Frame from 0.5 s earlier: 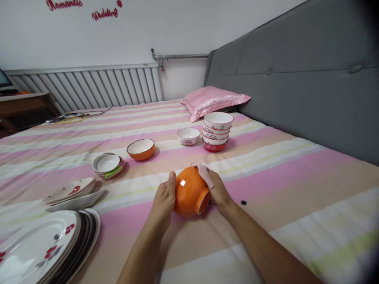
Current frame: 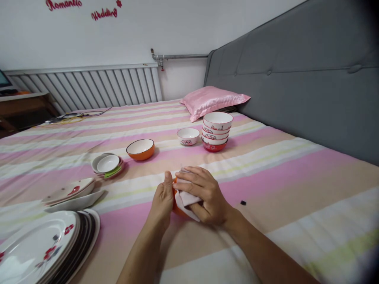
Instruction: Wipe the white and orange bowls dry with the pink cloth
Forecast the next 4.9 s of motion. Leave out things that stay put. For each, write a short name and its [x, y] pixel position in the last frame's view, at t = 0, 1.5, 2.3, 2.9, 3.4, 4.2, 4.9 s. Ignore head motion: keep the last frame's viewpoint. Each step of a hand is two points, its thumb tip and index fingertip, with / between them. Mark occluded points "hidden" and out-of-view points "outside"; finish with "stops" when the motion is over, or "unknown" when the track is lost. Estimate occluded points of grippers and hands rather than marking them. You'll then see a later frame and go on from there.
orange bowl: [179, 197] [189, 185] [188, 191] [188, 193] [189, 190] [186, 184] [186, 180]
pink cloth: [188, 198] [208, 179] [199, 182] [199, 185] [204, 178] [203, 177] [198, 181]
left hand: [173, 170]/[182, 192] [194, 196]/[194, 194] [191, 186]/[192, 188] [195, 191]/[195, 192] [194, 191]/[192, 187] [184, 201]/[184, 193] [188, 181]/[186, 177]
right hand: [191, 199]/[173, 187] [202, 165]/[194, 164] [199, 176]/[187, 167] [199, 180]/[186, 170] [202, 169]/[190, 164] [198, 168]/[191, 166] [198, 176]/[189, 163]

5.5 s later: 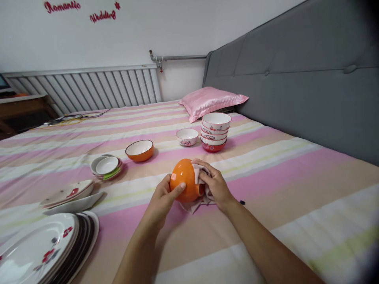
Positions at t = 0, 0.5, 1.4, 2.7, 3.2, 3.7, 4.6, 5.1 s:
orange bowl: [186, 181] [188, 181] [188, 182] [187, 193] [188, 191] [192, 193] [193, 192] [190, 187]
pink cloth: [203, 185] [208, 189] [208, 190] [196, 181] [197, 175] [201, 173] [207, 172] [203, 173]
left hand: [187, 182]/[186, 177] [186, 185]/[186, 181] [176, 182]/[181, 181] [184, 183]/[189, 185] [185, 183]/[189, 186] [189, 189]/[196, 189] [191, 190]/[193, 194] [186, 179]/[186, 187]
right hand: [196, 170]/[192, 163] [201, 167]/[197, 162] [200, 167]/[196, 163] [194, 181]/[185, 174] [196, 175]/[188, 167] [198, 171]/[192, 167] [200, 165]/[199, 170] [199, 166]/[191, 162]

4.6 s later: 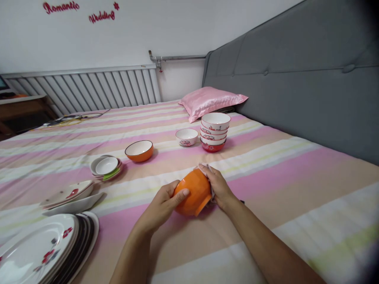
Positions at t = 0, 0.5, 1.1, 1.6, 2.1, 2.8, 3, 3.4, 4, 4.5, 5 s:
orange bowl: [192, 192] [189, 187] [183, 189] [191, 177] [187, 185] [191, 187] [192, 187] [186, 196] [195, 193] [193, 191] [185, 183]
pink cloth: [207, 172] [202, 173] [188, 184] [205, 187] [198, 177] [205, 179] [207, 178] [189, 188] [200, 170] [206, 169] [197, 176]
left hand: [191, 191]/[193, 194] [186, 179]/[185, 187] [180, 177]/[181, 182] [194, 197]/[192, 189] [184, 184]/[190, 186] [186, 186]/[195, 187] [187, 188]/[194, 191] [187, 188]/[193, 187] [194, 200]/[198, 203] [189, 194]/[199, 196] [180, 177]/[186, 179]
right hand: [199, 165]/[198, 170] [198, 166]/[191, 162] [187, 185]/[178, 171] [203, 164]/[199, 155] [195, 175]/[188, 163] [200, 164]/[192, 162] [201, 164]/[192, 162] [190, 189]/[176, 179] [198, 169]/[190, 168] [200, 164]/[192, 163] [194, 172]/[189, 159]

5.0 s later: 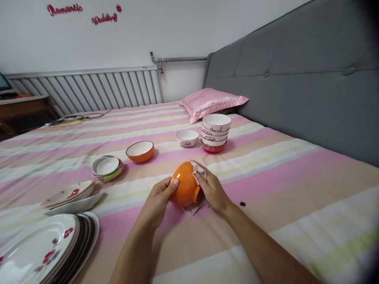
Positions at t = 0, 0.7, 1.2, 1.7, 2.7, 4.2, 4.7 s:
orange bowl: [186, 184] [179, 180] [188, 175] [180, 184] [192, 190] [198, 194] [192, 188]
pink cloth: [198, 177] [184, 185] [197, 182] [189, 182] [200, 172] [199, 172] [207, 181]
left hand: [181, 178]/[188, 180] [175, 174]/[179, 175] [184, 183]/[188, 183] [174, 175]/[179, 179] [187, 180]/[188, 194] [193, 183]/[193, 196] [184, 178]/[185, 191]
right hand: [196, 173]/[190, 160] [185, 195]/[171, 178] [198, 173]/[194, 158] [190, 185]/[182, 166] [198, 170]/[190, 162] [198, 171]/[189, 164] [200, 164]/[191, 162]

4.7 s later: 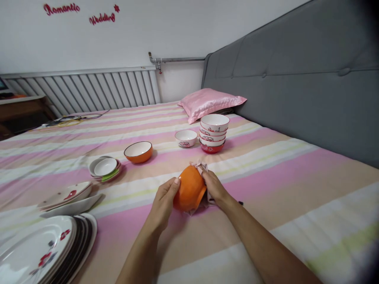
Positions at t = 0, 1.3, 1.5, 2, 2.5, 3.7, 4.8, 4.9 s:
orange bowl: [189, 189] [189, 175] [191, 176] [178, 185] [177, 187] [184, 197] [190, 195] [189, 195]
pink cloth: [205, 181] [201, 191] [203, 191] [186, 181] [181, 188] [189, 187] [201, 172] [198, 174]
left hand: [182, 178]/[183, 192] [181, 181]/[182, 189] [184, 182]/[185, 192] [170, 174]/[176, 178] [171, 174]/[175, 177] [180, 181]/[183, 192] [183, 182]/[184, 198] [183, 182]/[184, 197]
right hand: [198, 164]/[189, 162] [200, 167]/[197, 154] [201, 166]/[198, 153] [185, 189]/[175, 172] [183, 197]/[166, 185] [188, 190]/[176, 174] [198, 169]/[189, 165] [195, 175]/[186, 166]

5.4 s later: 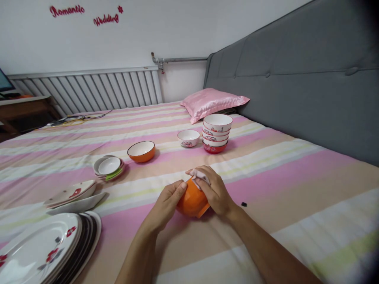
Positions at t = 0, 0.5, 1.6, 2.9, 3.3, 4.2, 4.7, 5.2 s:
orange bowl: [193, 197] [189, 191] [187, 181] stops
pink cloth: [199, 177] [210, 186] [208, 189] [215, 194] [208, 189] [214, 182] [210, 184] [205, 182]
left hand: [190, 182]/[189, 197] [176, 172]/[174, 186] [194, 193]/[171, 169] [198, 200]/[175, 167] [196, 192]/[172, 168] [196, 192]/[172, 168] [198, 197]/[175, 167] [198, 198]/[175, 167]
right hand: [196, 178]/[187, 175] [201, 168]/[197, 177] [204, 164]/[196, 171] [208, 166]/[206, 165] [202, 170]/[202, 170] [221, 171]/[221, 171] [210, 173]/[204, 172] [200, 172]/[208, 178]

